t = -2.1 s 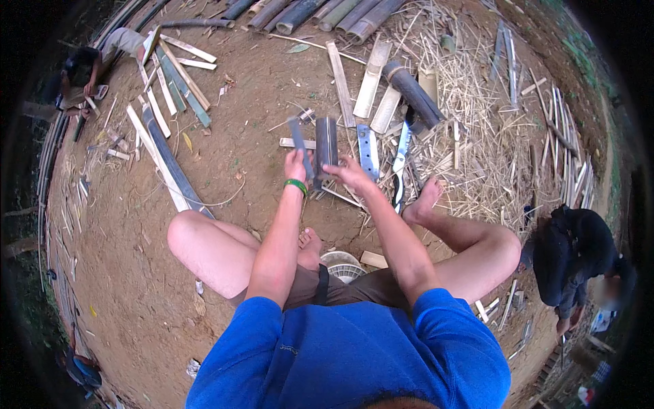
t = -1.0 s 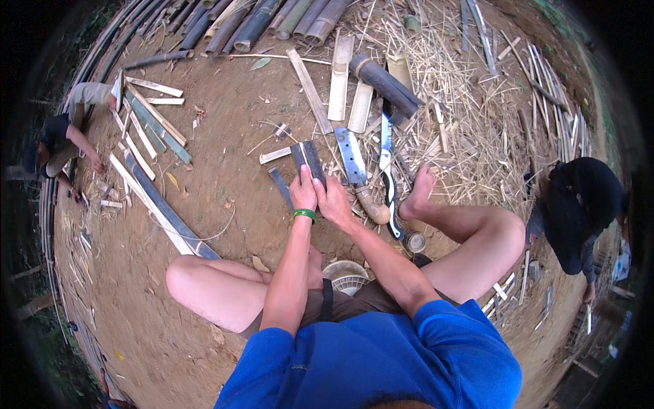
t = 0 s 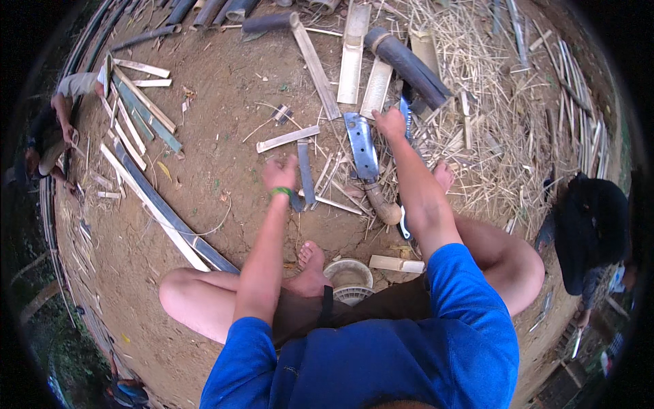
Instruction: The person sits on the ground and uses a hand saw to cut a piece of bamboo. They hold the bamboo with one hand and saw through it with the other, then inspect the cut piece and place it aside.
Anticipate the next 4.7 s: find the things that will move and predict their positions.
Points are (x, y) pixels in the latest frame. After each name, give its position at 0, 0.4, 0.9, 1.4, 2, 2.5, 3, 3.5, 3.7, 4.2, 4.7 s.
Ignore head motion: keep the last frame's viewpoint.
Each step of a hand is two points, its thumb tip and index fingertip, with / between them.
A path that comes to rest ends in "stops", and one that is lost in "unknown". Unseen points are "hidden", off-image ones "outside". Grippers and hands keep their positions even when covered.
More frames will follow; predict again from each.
bunch of short bamboo strips: (304, 179) (295, 165) (292, 155) (287, 140) (295, 131) (600, 196) (502, 300) stops
pale split bamboo half: (376, 88) (362, 107) (344, 156) (342, 156) (335, 154) (335, 154) (314, 141) (329, 146) (332, 147) (296, 182) (298, 174)
left hand: (295, 158)/(276, 157) (298, 184)/(278, 178) (304, 171)/(286, 168) (289, 160)/(277, 148) (296, 131)/(300, 133) (382, 51)/(384, 44) (320, 154)/(311, 153) (339, 179)/(309, 163) (341, 174)/(317, 160) (289, 160)/(292, 179) (295, 170)/(289, 172)
right hand: (375, 113)/(388, 113) (363, 135)/(357, 137) (357, 187)/(361, 178) (338, 210)/(342, 198) (304, 147)/(304, 136) (593, 197)/(585, 157) (505, 291)/(502, 296) (496, 254)/(495, 252) (548, 227)/(548, 217) (366, 199)/(380, 180) (369, 180)/(383, 181)

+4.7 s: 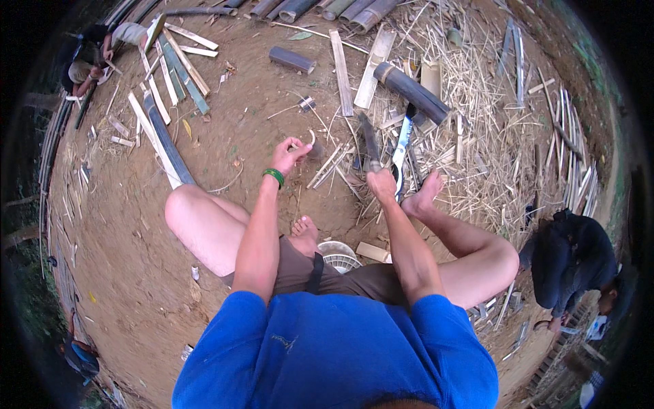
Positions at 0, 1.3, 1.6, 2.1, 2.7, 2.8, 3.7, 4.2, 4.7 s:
pale split bamboo half: (311, 146) (277, 91) (288, 88) stops
brown split bamboo half with node: (374, 67) (374, 67) (374, 67) (374, 67) (346, 93) (328, 109) (289, 126) (287, 152) (285, 166)
long dark bamboo tube: (411, 92) (411, 92) (411, 92) (435, 96) (450, 111) stops
cleaver with wooden handle: (372, 158) (358, 198) (356, 195) (356, 195) (356, 195) (356, 195) (361, 192) (330, 147) (330, 147)
small pale flat bamboo piece: (373, 252) (373, 252) (373, 252) (373, 252) (373, 252) (373, 252) (472, 266) (507, 270) (505, 265)
left hand: (308, 145)/(302, 147) (242, 112)/(263, 113) (318, 146)/(312, 147) (349, 103)/(337, 99) (323, 96)/(329, 97) (298, 103)/(305, 108) (245, 127)/(266, 130) (255, 117)/(274, 125) (266, 127)/(279, 139)
right hand: (366, 171)/(377, 177) (349, 213)/(363, 209) (421, 120)/(441, 130) (472, 129)/(468, 130) (386, 159)/(394, 161) (368, 175)/(378, 179) (351, 196)/(363, 193) (511, 276)/(509, 274) (379, 263)/(385, 253)

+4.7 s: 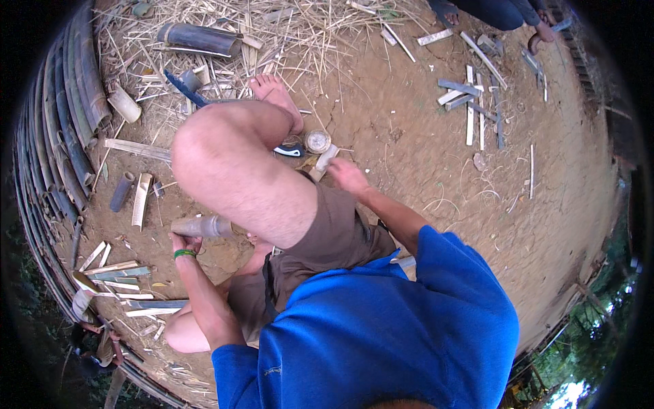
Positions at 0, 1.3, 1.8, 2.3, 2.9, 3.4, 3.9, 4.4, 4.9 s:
brown split bamboo half with node: (202, 227) (160, 239) (151, 198) (153, 198) (152, 196) (153, 198) (141, 155) (104, 205) (118, 223)
dark bamboo slat with node: (459, 101) (463, 106) (463, 101) (461, 100) (462, 102) (459, 99) outside (90, 237) (111, 235)
left hand: (168, 230)/(183, 218) (140, 237)/(148, 236) (130, 188)/(138, 190) (138, 192)/(145, 195) (140, 189)/(147, 192) (141, 192)/(149, 194) (109, 167)/(120, 149) (62, 226)/(65, 200) (80, 241)/(84, 221)
right hand: (334, 179)/(327, 166) (458, 114)/(464, 113) (458, 104)/(461, 104) (456, 102)/(459, 104) (456, 103)/(458, 107) (453, 101)/(458, 105) outside (117, 205)/(106, 186) (130, 211)/(119, 203)

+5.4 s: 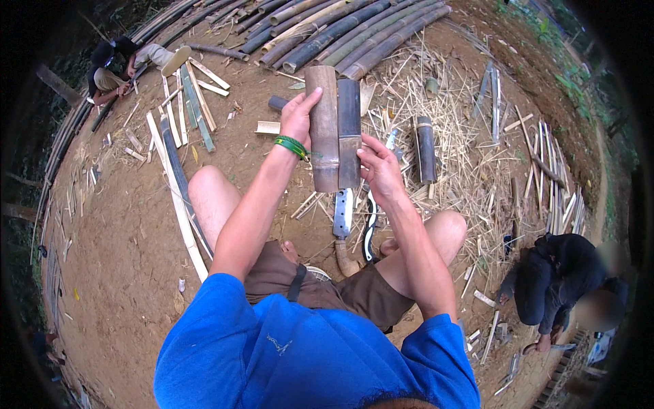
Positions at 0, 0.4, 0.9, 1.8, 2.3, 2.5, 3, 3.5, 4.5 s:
brown split bamboo half with node: (324, 129) (329, 129) (326, 132) (325, 134) (322, 131) (314, 132) (285, 154) (300, 188) (307, 137)
dark bamboo slat with node: (349, 134) (354, 134) (349, 138) (348, 142) (344, 142) (335, 142) (293, 203) stops
left hand: (319, 88)/(326, 90) (328, 88)/(331, 92) (319, 91)/(326, 96) (318, 97)/(325, 96) (328, 95)/(320, 103) (319, 96)/(314, 102) (290, 147)/(275, 145) (317, 184)/(308, 173) (319, 128)/(312, 119)
right hand: (359, 150)/(356, 134) (362, 151)/(361, 136) (360, 153)/(355, 138) (343, 156)/(354, 141) (338, 159)/(349, 142) (330, 159)/(341, 141) (309, 220)/(325, 213) (339, 245)/(355, 239) (366, 212)/(376, 207)

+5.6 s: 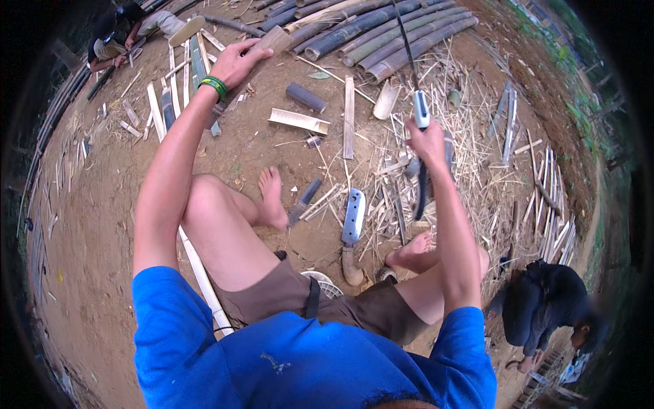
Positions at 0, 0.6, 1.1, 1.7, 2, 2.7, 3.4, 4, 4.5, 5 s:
short dark bamboo section: (306, 98) (297, 92) (341, 98) (272, 124) stops
brown split bamboo half with node: (248, 64) (269, 153) (302, 110) (267, 142) (268, 140) (262, 132) (264, 131) (263, 132) (268, 133) (271, 133)
hand saw with black and white handle: (421, 108) (311, 89) (351, 97) (277, 107) (283, 108) (279, 115) (281, 120) (278, 117) (274, 115) (272, 111)
left hand: (270, 53)/(262, 44) (276, 149)/(270, 144) (310, 99)/(306, 99) (275, 142)/(266, 134) (281, 136)/(273, 125) (274, 124)/(267, 117) (277, 128)/(267, 117) (280, 126)/(268, 116) (277, 125)/(270, 128) (280, 125)/(273, 128)
right hand: (407, 119)/(410, 126) (315, 109)/(323, 100) (350, 122)/(364, 122) (285, 138)/(294, 136) (301, 142)/(309, 142) (298, 154)/(307, 157) (299, 157)/(310, 160) (300, 153)/(309, 155) (295, 149)/(303, 149) (295, 146)/(303, 150)

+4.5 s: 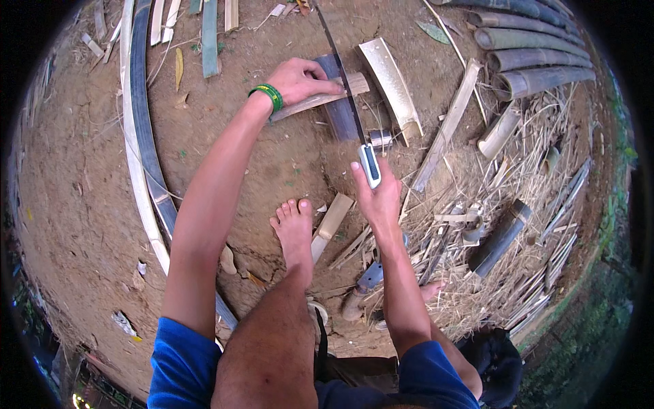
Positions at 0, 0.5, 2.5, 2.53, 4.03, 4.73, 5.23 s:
brown split bamboo half with node: (315, 97) (319, 100) (312, 95) (311, 95) (314, 110) (314, 113) (316, 116)
hand saw with black and white handle: (369, 166) (372, 169) (369, 159) (369, 160) (369, 151) (369, 155) (371, 160)
left hand: (337, 92)/(321, 86) (343, 96)/(326, 87) (332, 90)/(316, 78) (331, 91)/(316, 78) (346, 113)/(318, 95) (340, 117)/(315, 94) (345, 108)/(316, 105)

